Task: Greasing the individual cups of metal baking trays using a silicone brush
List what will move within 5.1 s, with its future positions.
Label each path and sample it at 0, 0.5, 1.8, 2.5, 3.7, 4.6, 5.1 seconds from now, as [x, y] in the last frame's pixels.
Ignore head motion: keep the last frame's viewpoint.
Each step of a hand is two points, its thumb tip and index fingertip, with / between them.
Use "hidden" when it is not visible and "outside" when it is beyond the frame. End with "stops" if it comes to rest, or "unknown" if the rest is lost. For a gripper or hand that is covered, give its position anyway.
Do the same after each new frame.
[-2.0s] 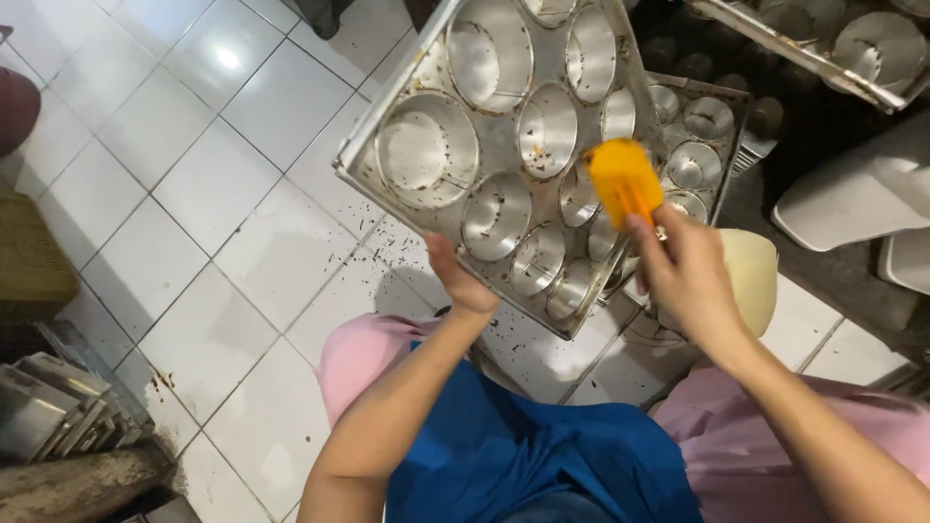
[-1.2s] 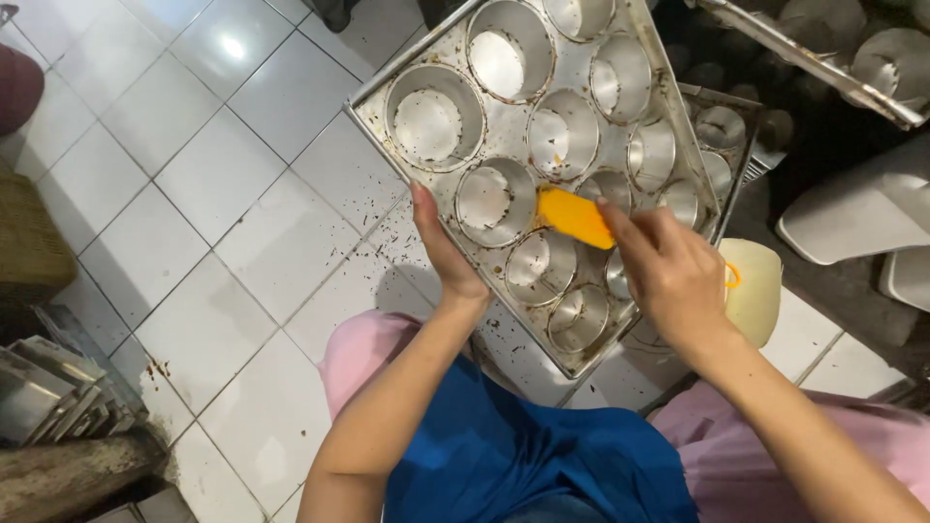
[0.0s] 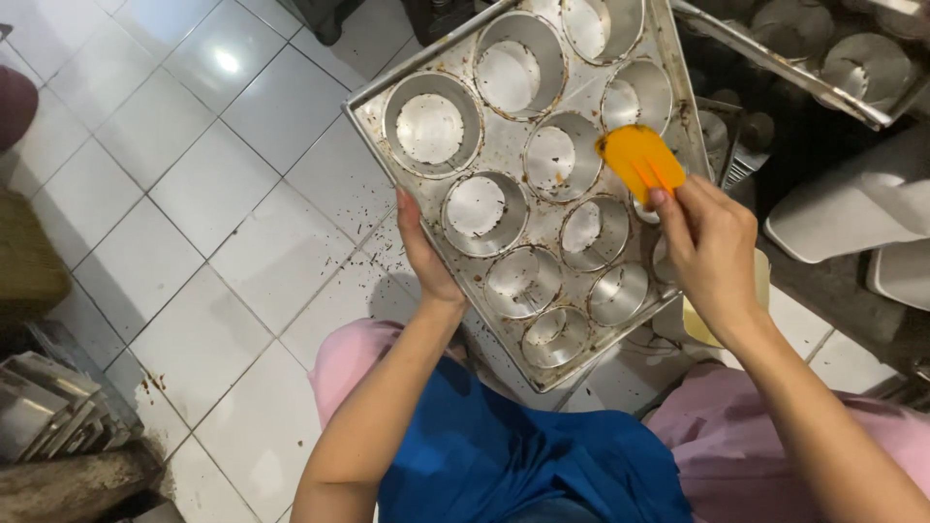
metal twelve-cup baking tray: [552, 182] [544, 176] [542, 167] [551, 184] [529, 167] [577, 164] [558, 172]
orange silicone brush: [658, 189] [617, 218] [624, 245] [687, 201] [700, 206] [615, 245] [625, 232]
left hand: [403, 199]/[432, 154] [403, 216]/[430, 174] [383, 205]/[408, 159] [391, 182]/[426, 140] [357, 172]/[383, 133] [447, 217]/[496, 154] [393, 195]/[445, 158]
right hand: [656, 195]/[660, 215] [604, 226]/[608, 270] [632, 261]/[639, 247] [699, 211]/[707, 198] [695, 217]/[705, 224] [634, 246]/[627, 246] [629, 243]/[631, 243]

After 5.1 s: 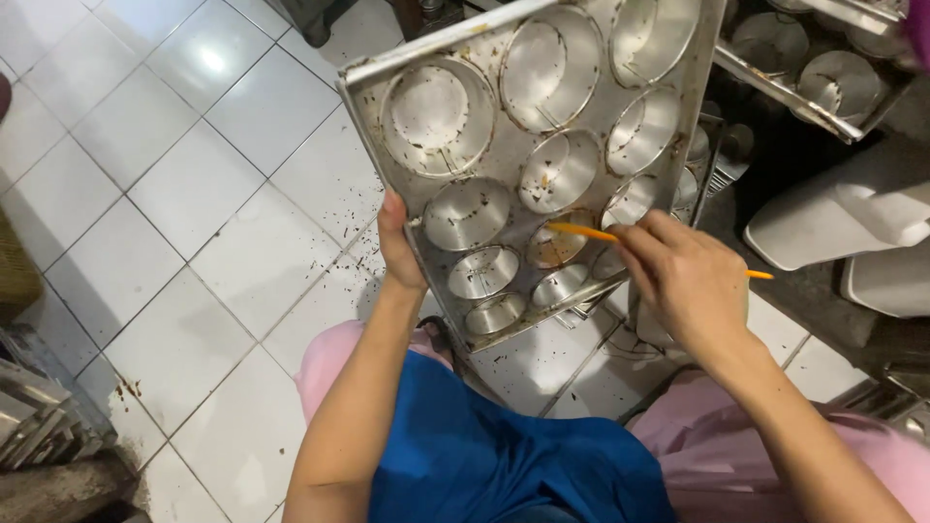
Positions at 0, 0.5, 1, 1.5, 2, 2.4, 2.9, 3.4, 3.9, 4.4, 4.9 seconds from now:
metal twelve-cup baking tray: [549, 177] [561, 177] [509, 169] [332, 145] [354, 222] [368, 211] [333, 148] [487, 126] [541, 145] [530, 135] [536, 134]
orange silicone brush: [613, 238] [608, 239] [621, 235] [644, 255] [641, 350] [638, 365] [615, 322] [726, 232] [624, 257] [617, 268] [590, 283]
left hand: [385, 196]/[438, 161] [433, 224]/[471, 151] [343, 172]/[366, 117] [224, 135]/[208, 87] [411, 254]/[408, 204] [419, 262]/[419, 209] [316, 162]/[299, 126] [283, 150]/[326, 116] [375, 170]/[408, 137] [374, 179]/[391, 140] [371, 180]/[391, 150]
right hand: [618, 249]/[619, 249] [631, 238]/[617, 210] [628, 246]/[621, 246] [666, 276]/[653, 262] [663, 367]/[640, 345] [656, 378]/[629, 357] [622, 335]/[621, 321] [695, 278]/[717, 241] [630, 270]/[639, 275] [617, 281]/[633, 302] [604, 303]/[608, 308]

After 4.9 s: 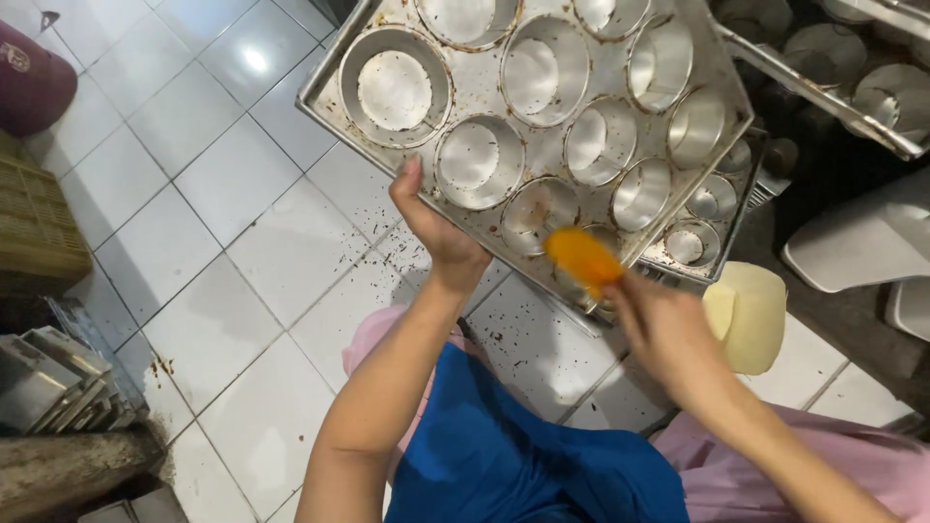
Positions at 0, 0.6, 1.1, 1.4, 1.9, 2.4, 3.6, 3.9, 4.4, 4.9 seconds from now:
metal twelve-cup baking tray: [555, 128] [573, 138] [572, 131] [570, 134] [555, 129] [578, 148] [583, 166] [555, 144] [548, 140] [525, 131]
orange silicone brush: [604, 276] [657, 253] [679, 253] [629, 278] [675, 257] [628, 277] [656, 277] [703, 255] [647, 264] [644, 275]
left hand: [395, 170]/[415, 142] [407, 153]/[443, 129] [409, 158]/[443, 130] [408, 151]/[444, 123] [386, 143]/[418, 126] [415, 144]/[451, 120] [464, 129]/[500, 108] [417, 126]/[458, 110] [430, 154]/[436, 133] [416, 159]/[417, 139]
right hand: [617, 296]/[621, 302] [659, 261]/[680, 277] [678, 265]/[699, 283] [644, 291]/[655, 295] [676, 262]/[698, 277] [645, 282]/[653, 273] [669, 286]/[663, 264] [695, 268]/[722, 273] [645, 274]/[658, 287] [637, 286]/[654, 299]

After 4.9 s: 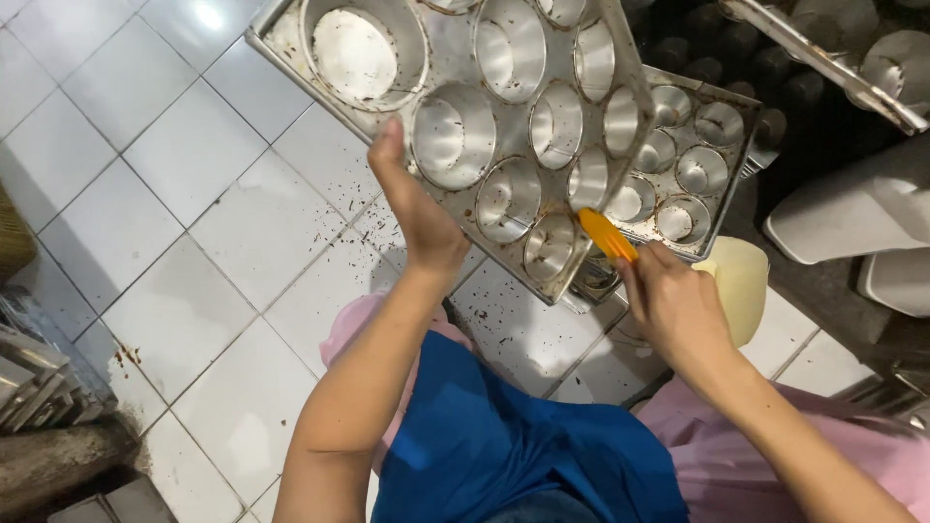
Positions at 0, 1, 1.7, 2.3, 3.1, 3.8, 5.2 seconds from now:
metal twelve-cup baking tray: [509, 102] [544, 114] [551, 123] [561, 129] [578, 134] [580, 131] [458, 80]
orange silicone brush: [626, 254] [649, 233] [652, 246] [605, 271] [572, 255] [558, 270] [688, 217]
left hand: [390, 129]/[391, 109] [366, 82]/[402, 68] [381, 83]/[426, 60] [413, 93]/[458, 76] [456, 110]/[482, 96] [440, 116]/[472, 96] [274, 118]/[302, 90]
right hand: [619, 265]/[636, 278] [658, 237]/[649, 225] [685, 253]/[651, 225] [643, 281]/[613, 245] [599, 274]/[582, 246] [582, 284]/[578, 265] [694, 238]/[698, 225]

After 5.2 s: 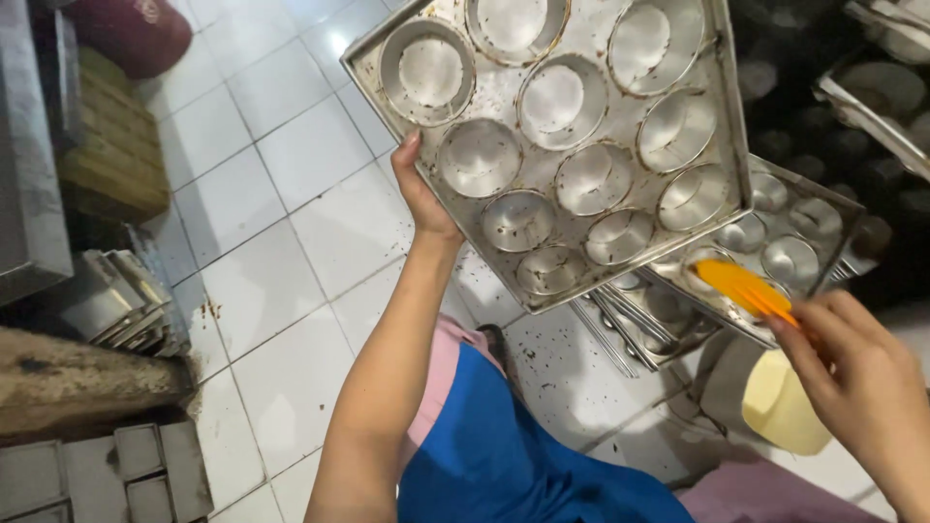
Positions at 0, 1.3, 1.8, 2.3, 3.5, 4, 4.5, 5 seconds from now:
metal twelve-cup baking tray: [574, 138] [468, 186] [457, 141] [549, 90] [669, 175] [689, 209] [682, 240] [677, 260]
orange silicone brush: [776, 309] [708, 417] [705, 380] [709, 276] outside outside [896, 277] [894, 300]
left hand: [409, 141]/[436, 122] [489, 246]/[513, 202] [472, 162]/[460, 149] [396, 82]/[419, 70] [491, 170]/[523, 145] [512, 175]/[548, 153] [524, 173]/[559, 163] [529, 176]/[556, 170]
right hand: [779, 332]/[785, 320] [726, 443]/[722, 415] [712, 401]/[709, 376] [672, 275]/[658, 270] outside outside [891, 283]/[904, 284] [891, 314]/[900, 304]

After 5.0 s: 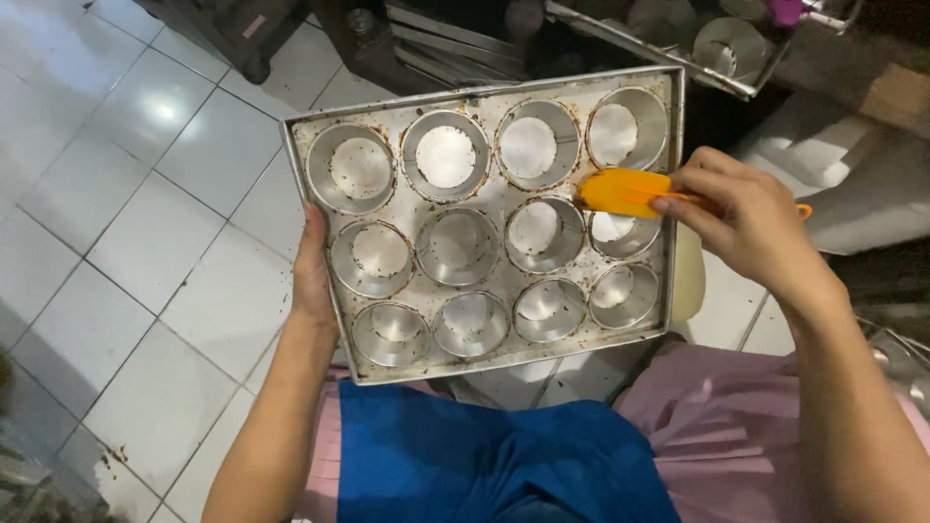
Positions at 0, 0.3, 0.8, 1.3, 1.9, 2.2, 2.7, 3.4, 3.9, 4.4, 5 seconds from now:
metal twelve-cup baking tray: [494, 230] [491, 220] [487, 220] [495, 226] [484, 201] [464, 187] [447, 167] [448, 159] [449, 158] [448, 158] [408, 151]
orange silicone brush: [663, 196] [662, 201] [644, 213] [657, 180] [692, 180] [686, 189] [697, 162] [728, 157] [631, 176] [641, 169] [594, 198]
left hand: [310, 211]/[354, 189] [307, 200]/[353, 179] [310, 195]/[358, 173] [317, 203]/[358, 180] [296, 199]/[339, 171] [284, 206]/[324, 170] [263, 244]/[289, 192] [266, 213]/[299, 167] [267, 212]/[302, 175] [275, 203]/[312, 166] [244, 205]/[292, 173]
right hand: [665, 209]/[669, 197] [663, 213]/[671, 203] [652, 218]/[657, 209] [659, 190]/[672, 182] [693, 191]/[712, 192] [686, 200]/[704, 196] [692, 177]/[702, 169] [728, 172]/[741, 166] [638, 182]/[648, 180] [637, 187]/[645, 187] [605, 230]/[605, 208]

